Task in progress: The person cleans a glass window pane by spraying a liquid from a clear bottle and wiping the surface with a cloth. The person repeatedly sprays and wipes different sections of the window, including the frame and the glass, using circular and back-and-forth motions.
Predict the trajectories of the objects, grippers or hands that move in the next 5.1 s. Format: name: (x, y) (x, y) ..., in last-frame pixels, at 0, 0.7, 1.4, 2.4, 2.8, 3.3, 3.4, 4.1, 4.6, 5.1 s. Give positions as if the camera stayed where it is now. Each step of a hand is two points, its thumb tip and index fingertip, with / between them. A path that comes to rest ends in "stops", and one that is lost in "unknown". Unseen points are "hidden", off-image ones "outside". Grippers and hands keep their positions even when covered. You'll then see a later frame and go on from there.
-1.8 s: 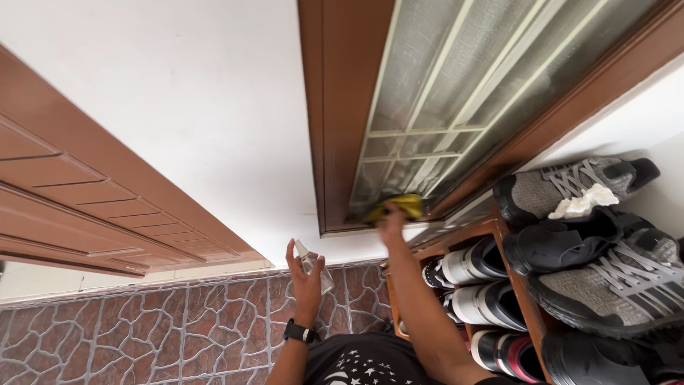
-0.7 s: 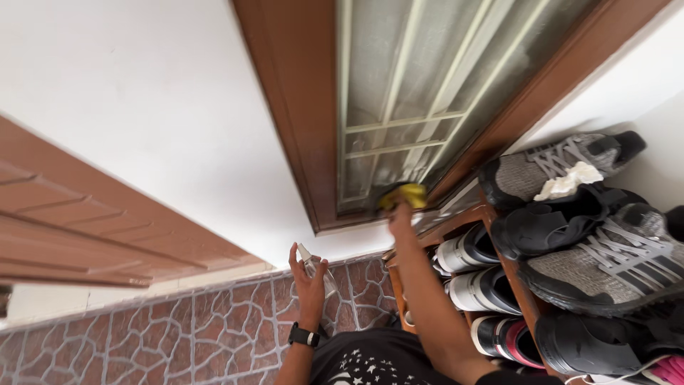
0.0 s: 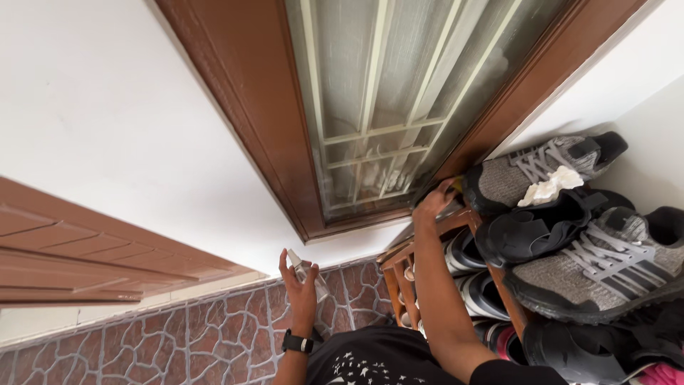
small clear spray bottle: (308, 275) (316, 268) (295, 274) (300, 275) (299, 283) (288, 293) (285, 291) (295, 280) (295, 283) (279, 290)
yellow and dark gray cloth: (449, 190) (437, 192) (431, 193) (441, 159) (431, 196) (410, 223) (412, 216) (421, 203) (334, 226) (306, 224)
left hand: (315, 266)/(285, 248) (324, 260)/(294, 242) (301, 263)/(269, 251) (310, 265)/(280, 246) (306, 275)/(277, 256) (295, 282)/(262, 269) (293, 282)/(261, 270) (302, 270)/(269, 261) (301, 273)/(267, 265) (285, 282)/(252, 271)
right hand: (449, 181)/(456, 189) (442, 184)/(449, 177) (438, 182)/(439, 182) (440, 154)/(448, 152) (435, 186)/(440, 189) (425, 208)/(414, 205) (428, 204)/(418, 202) (436, 188)/(427, 187) (343, 211)/(328, 210) (317, 214)/(308, 211)

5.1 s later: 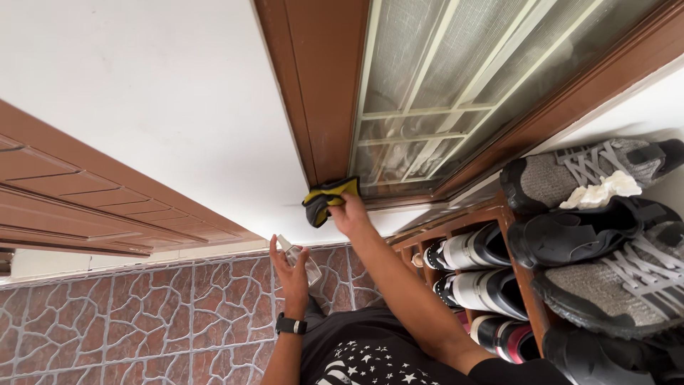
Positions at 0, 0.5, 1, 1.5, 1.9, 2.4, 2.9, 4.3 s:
small clear spray bottle: (299, 259) (299, 259) (296, 253) (298, 255) (303, 256) (309, 255) (322, 249) (303, 261)
yellow and dark gray cloth: (329, 198) (354, 201) (347, 202) (360, 194) (358, 190) (381, 190) (458, 179) (394, 187)
left hand: (306, 252)/(275, 236) (306, 250)/(277, 232) (304, 244)/(276, 225) (306, 246)/(278, 227) (311, 249)/(284, 229) (317, 247)/(289, 226) (330, 241)/(303, 222) (310, 253)/(280, 233)
right hand: (342, 190)/(333, 185) (370, 188)/(361, 183) (351, 192)/(341, 188) (366, 192)/(361, 191) (375, 181)/(367, 180) (401, 181)/(394, 179) (456, 177)/(473, 188) (384, 178)/(408, 176)

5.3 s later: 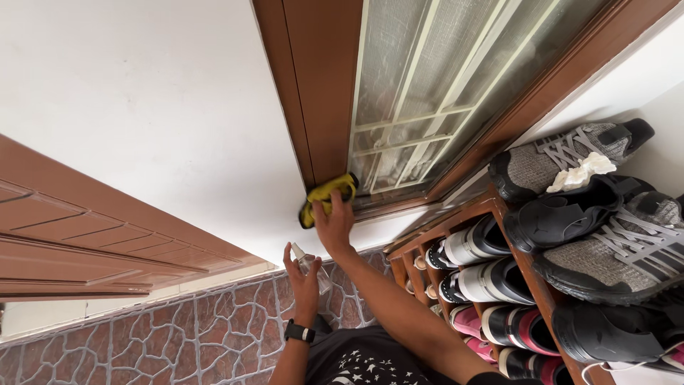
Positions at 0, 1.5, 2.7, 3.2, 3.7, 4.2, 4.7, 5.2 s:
small clear spray bottle: (312, 267) (307, 268) (312, 276) (314, 275) (318, 271) (333, 265) (327, 260) (323, 260)
yellow and dark gray cloth: (328, 197) (330, 207) (345, 198) (400, 189) (412, 179) (396, 179) (367, 185) (380, 181)
left hand: (320, 261)/(290, 243) (315, 259)/(285, 241) (318, 265)/(288, 251) (321, 263)/(290, 250) (325, 264)/(295, 247) (340, 255)/(309, 236) (333, 251)/(301, 237) (330, 250)/(295, 236)
right hand: (316, 203)/(328, 193) (331, 196)/(330, 195) (338, 198)/(349, 186) (386, 182)/(409, 180) (391, 176)/(400, 166) (372, 190)/(377, 177) (345, 203)/(352, 182) (361, 189)/(367, 178)

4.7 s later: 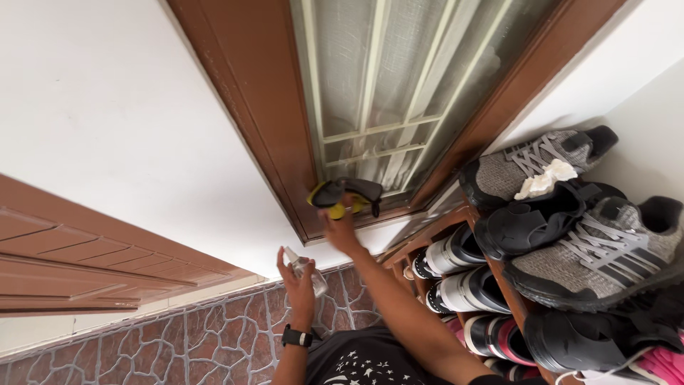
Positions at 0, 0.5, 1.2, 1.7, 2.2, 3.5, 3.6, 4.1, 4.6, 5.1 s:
small clear spray bottle: (306, 272) (300, 272) (302, 266) (323, 255) (337, 287) (314, 289) (320, 281) (322, 282) (290, 272) (284, 271)
yellow and dark gray cloth: (345, 196) (360, 191) (350, 196) (378, 242) (380, 263) (379, 250) (379, 249) (383, 241) (351, 260) (345, 262)
left hand: (310, 262)/(280, 249) (306, 262)/(272, 248) (310, 260)/(274, 240) (336, 255)/(309, 223) (351, 282)/(334, 245) (322, 279)/(311, 255) (328, 275)/(319, 249) (326, 275)/(326, 244) (301, 265)/(280, 235) (299, 271)/(282, 237)
right hand: (324, 214)/(331, 193) (340, 200)/(347, 189) (352, 198)/(359, 184) (374, 229)/(361, 213) (388, 244)/(375, 237) (393, 234)/(381, 239) (397, 226)/(380, 235) (415, 208)/(389, 214) (395, 243)/(401, 225) (386, 247)/(387, 242)

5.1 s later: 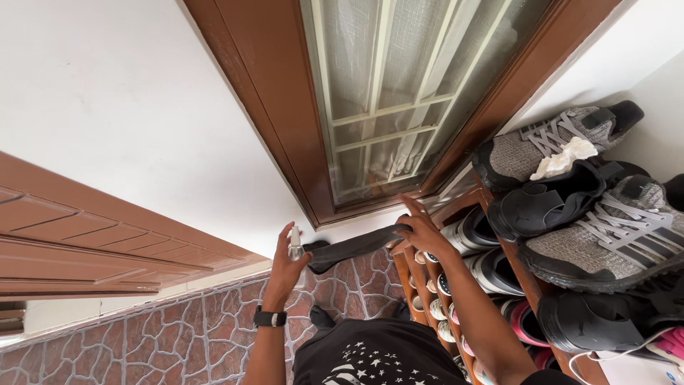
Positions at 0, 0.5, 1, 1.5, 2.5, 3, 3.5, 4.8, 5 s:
small clear spray bottle: (296, 255) (319, 261) (334, 249) (378, 259) (342, 269) (319, 270) (305, 269) (292, 262) (292, 262)
yellow and dark gray cloth: (356, 247) (379, 256) (376, 238) (362, 229) (369, 258) (420, 200) (350, 178) (385, 171) (362, 188)
left hand: (311, 255)/(294, 221) (325, 279)/(321, 243) (346, 244)/(330, 224) (390, 261)/(387, 239) (348, 252)/(350, 234) (314, 250)/(317, 249) (294, 250)/(300, 252) (285, 252)/(277, 239) (282, 252)/(279, 240)
right hand: (398, 232)/(398, 227) (399, 227)/(399, 225) (401, 219)/(400, 218) (387, 224)/(386, 227) (380, 247)/(366, 241) (413, 207)/(422, 200) (342, 195)/(353, 178) (370, 178)/(386, 173) (355, 187)/(380, 181)

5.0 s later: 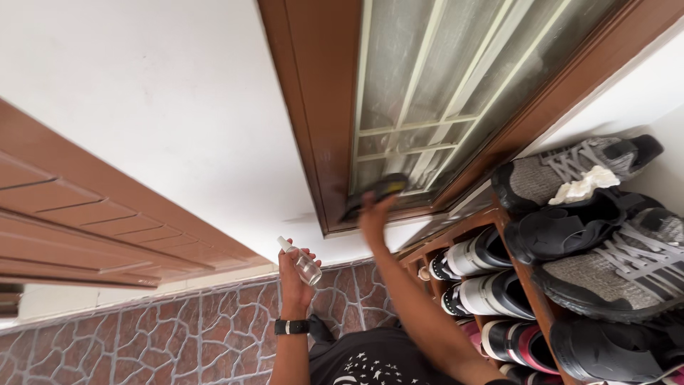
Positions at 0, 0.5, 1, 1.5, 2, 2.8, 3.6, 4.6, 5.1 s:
small clear spray bottle: (302, 262) (310, 266) (316, 259) (314, 263) (318, 264) (318, 263) (320, 265) (309, 272) (314, 271)
yellow and dark gray cloth: (376, 194) (426, 185) (409, 178) (429, 178) (440, 178) (437, 179) (374, 167) (429, 175) (443, 161)
left hand: (294, 251)/(291, 239) (304, 253)/(304, 241) (312, 247)/(312, 239) (308, 250)/(307, 244) (314, 251)/(309, 247) (314, 250)/(312, 245) (315, 249)/(314, 244) (304, 260)/(303, 254) (308, 258)/(308, 254)
right hand: (370, 192)/(395, 188) (412, 189)/(439, 184) (400, 178)/(433, 177) (418, 176)/(446, 180) (424, 171)/(450, 171) (420, 178)/(450, 176) (367, 183)/(383, 165) (403, 179)/(438, 175) (412, 174)/(442, 159)

